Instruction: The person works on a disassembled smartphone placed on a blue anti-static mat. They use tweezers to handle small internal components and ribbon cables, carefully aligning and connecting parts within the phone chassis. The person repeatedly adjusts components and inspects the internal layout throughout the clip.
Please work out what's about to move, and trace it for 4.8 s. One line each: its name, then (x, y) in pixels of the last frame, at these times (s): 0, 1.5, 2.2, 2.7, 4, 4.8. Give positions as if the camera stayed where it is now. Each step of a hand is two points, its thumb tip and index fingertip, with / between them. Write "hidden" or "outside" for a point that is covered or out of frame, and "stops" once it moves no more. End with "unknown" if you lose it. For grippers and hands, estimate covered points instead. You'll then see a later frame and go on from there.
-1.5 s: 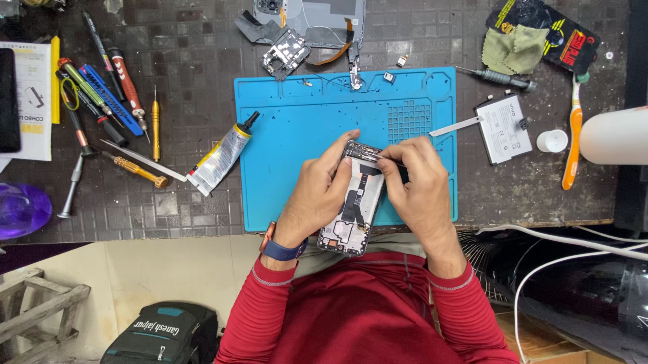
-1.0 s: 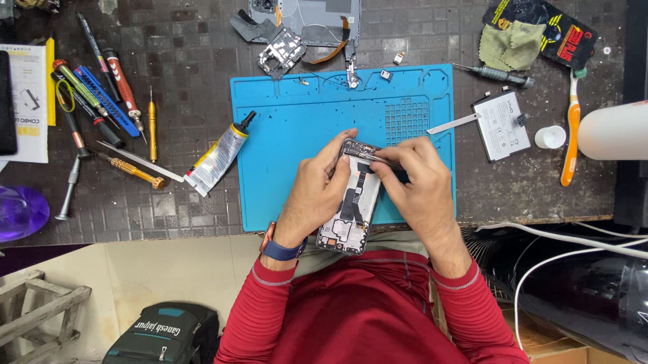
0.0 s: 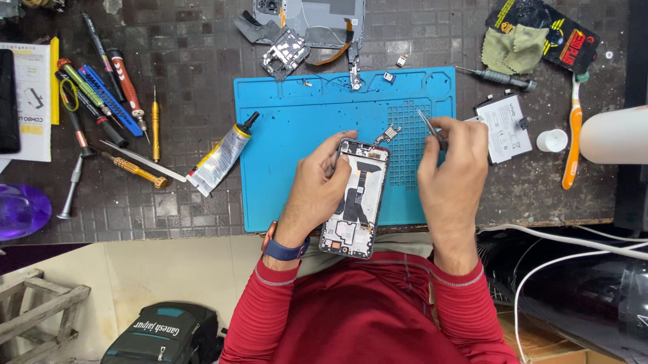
metal tweezers: (432, 128) (450, 119) stops
left hand: (346, 157)/(356, 134) (350, 161)/(358, 135) (359, 165)/(361, 138) (357, 163)/(354, 129) (349, 165)/(348, 154) (350, 167)/(349, 157)
right hand: (432, 140)/(437, 122) (390, 162)/(399, 150) (407, 160)/(413, 138) (386, 159)/(389, 149) (375, 163)/(374, 156) (381, 185)/(374, 161)

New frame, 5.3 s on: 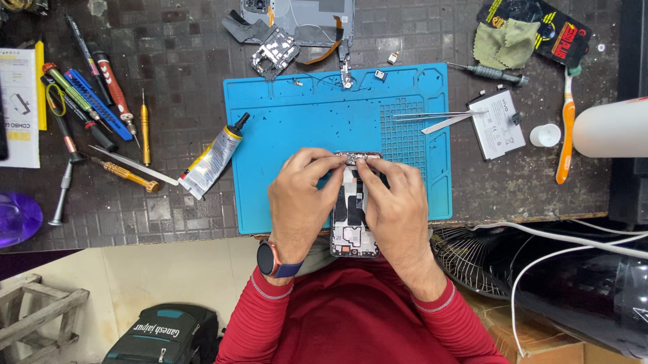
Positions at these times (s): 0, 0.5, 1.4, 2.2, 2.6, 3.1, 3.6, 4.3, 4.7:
left hand: (340, 168)/(340, 159) (339, 167)/(339, 161) (338, 164)/(338, 157) (341, 161)/(338, 156) (342, 163)/(349, 141) (343, 160)/(345, 145) stops

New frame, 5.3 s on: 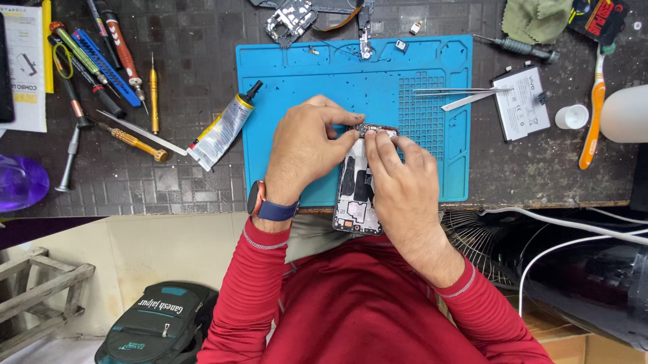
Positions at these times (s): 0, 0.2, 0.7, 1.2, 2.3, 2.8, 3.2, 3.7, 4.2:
opened smartphone chassis: (362, 180) (362, 181) (361, 179) (359, 182) (374, 200) (372, 225) (367, 238) (355, 237) (391, 156)
left hand: (357, 133)/(361, 118) (358, 132)/(359, 118) (358, 127)/(356, 119) (351, 127)/(354, 118) (352, 162)/(354, 150) (370, 184)/(384, 176) (374, 200)/(388, 194) (376, 207)/(390, 199) (266, 152)/(308, 129)
right hand: (380, 167)/(372, 131) (378, 167)/(372, 131) (379, 169)/(372, 130) (380, 164)/(370, 138) (423, 147)/(411, 116) (398, 185)/(412, 160) (400, 202)/(411, 185) (406, 200)/(417, 196) (414, 187)/(427, 201)

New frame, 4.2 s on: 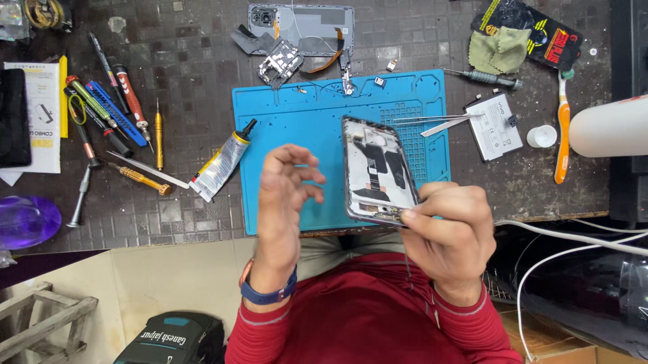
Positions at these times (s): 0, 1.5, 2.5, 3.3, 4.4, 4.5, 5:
opened smartphone chassis: (379, 172) (379, 180) (416, 195) (445, 228) (378, 241) (368, 214) (376, 214)
left hand: (267, 172)/(304, 151) (380, 224)/(347, 199) (365, 212)/(365, 200) (350, 218)/(346, 229) (313, 196)/(358, 184) (336, 189)/(359, 176) (370, 180)/(372, 196)
right hand: (401, 199)/(412, 210) (384, 225)/(409, 203) (398, 209)/(405, 218) (432, 228)/(535, 228) (388, 248)/(398, 261) (384, 227)/(381, 235) (396, 172)/(399, 140)

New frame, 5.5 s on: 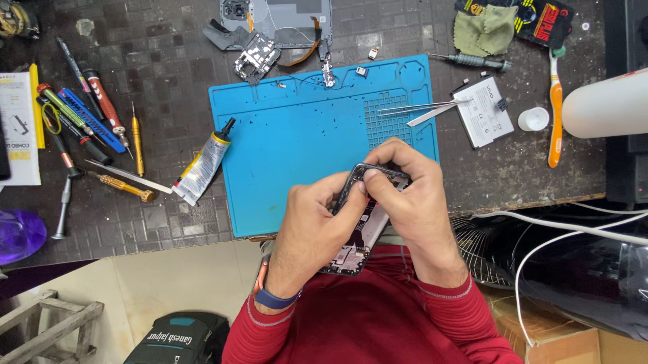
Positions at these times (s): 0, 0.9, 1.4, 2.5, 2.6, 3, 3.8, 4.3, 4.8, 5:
opened smartphone chassis: (364, 220) (367, 231) (378, 218) (301, 162) (307, 168) (340, 180) (356, 182) (356, 178) (364, 186) (367, 188)
small square phone component: (361, 71) (361, 71) (361, 71) (361, 71) (361, 71) (359, 69) (374, 98) (392, 134) (380, 192) hidden
left hand: (363, 185)/(358, 197) (364, 194)/(365, 207) (360, 221)/(372, 233) (277, 149)/(282, 134) (286, 156)/(293, 143) (335, 201)/(335, 195) (352, 199)/(354, 193) (351, 187)/(349, 179) (354, 187)/(357, 175) (360, 187)/(363, 171)
right hand: (370, 174)/(369, 172) (388, 199)/(373, 169) (387, 242)/(403, 245) (364, 77)/(370, 61) (363, 77)/(369, 65) (365, 73)/(377, 60) (352, 67)/(371, 60) (387, 145)/(403, 114) (370, 198)/(390, 180) (363, 198)/(389, 175)

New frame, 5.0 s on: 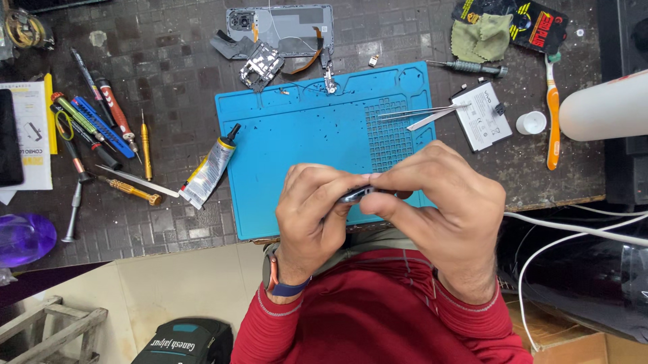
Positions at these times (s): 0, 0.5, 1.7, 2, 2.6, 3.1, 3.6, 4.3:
opened smartphone chassis: (364, 192) (365, 184) (347, 192) (353, 191) (364, 185) (361, 200) (344, 200) (342, 199)
left hand: (358, 191)/(360, 175) (351, 190)/(365, 172) (348, 185)/(346, 176) (357, 189)/(357, 175) (351, 183)/(345, 160) (347, 184)/(331, 142) (226, 146)/(284, 151) (232, 140)/(271, 163)
right hand: (360, 201)/(385, 178) (377, 194)/(393, 185) (357, 197)/(349, 194) (362, 184)/(371, 179) (415, 146)/(414, 136) (415, 157)/(404, 152) (420, 170)/(398, 157) (419, 163)/(390, 164)

